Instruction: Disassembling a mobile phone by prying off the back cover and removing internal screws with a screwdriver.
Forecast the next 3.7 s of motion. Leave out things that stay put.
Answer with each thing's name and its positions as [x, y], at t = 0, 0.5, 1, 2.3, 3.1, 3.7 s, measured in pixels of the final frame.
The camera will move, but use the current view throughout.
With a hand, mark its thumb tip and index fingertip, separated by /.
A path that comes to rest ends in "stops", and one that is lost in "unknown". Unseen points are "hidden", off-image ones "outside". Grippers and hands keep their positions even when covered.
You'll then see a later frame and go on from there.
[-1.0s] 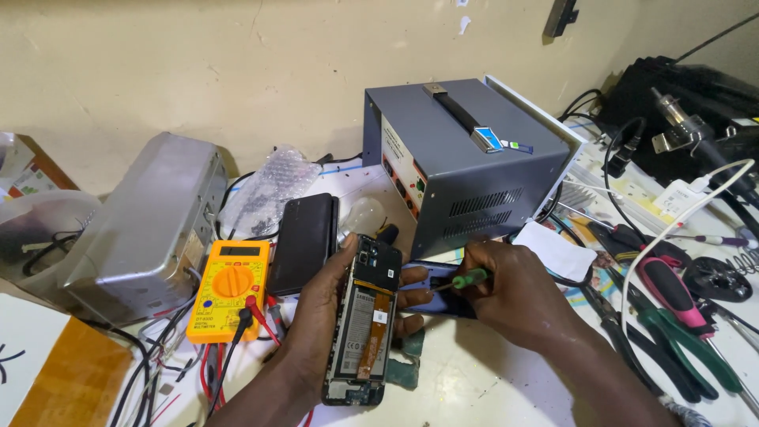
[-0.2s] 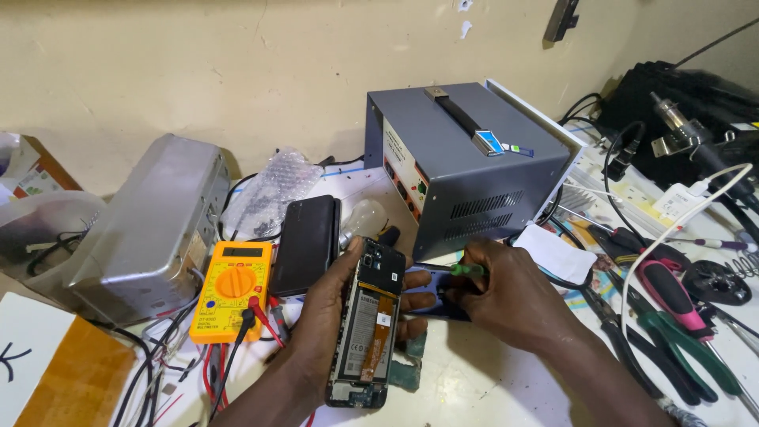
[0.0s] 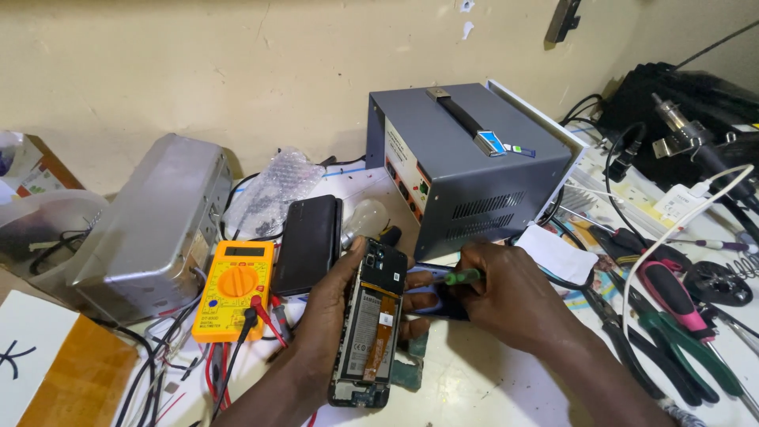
opened Samsung phone with exposed battery: [369, 325] [372, 326] [372, 326] [385, 337] [388, 339] [375, 346]
small green-handled screwdriver: [460, 278] [463, 269] [451, 283] [548, 274] [532, 241] [511, 254]
left hand: [359, 236]/[408, 259] [356, 241]/[422, 265] [354, 238]/[421, 263] [369, 248]/[439, 271] [378, 247]/[448, 283] [415, 245]/[425, 267]
right hand: [466, 293]/[475, 293] [486, 278]/[472, 268] [470, 292]/[465, 283] [450, 256]/[501, 271] [445, 258]/[489, 257] [445, 266]/[488, 260]

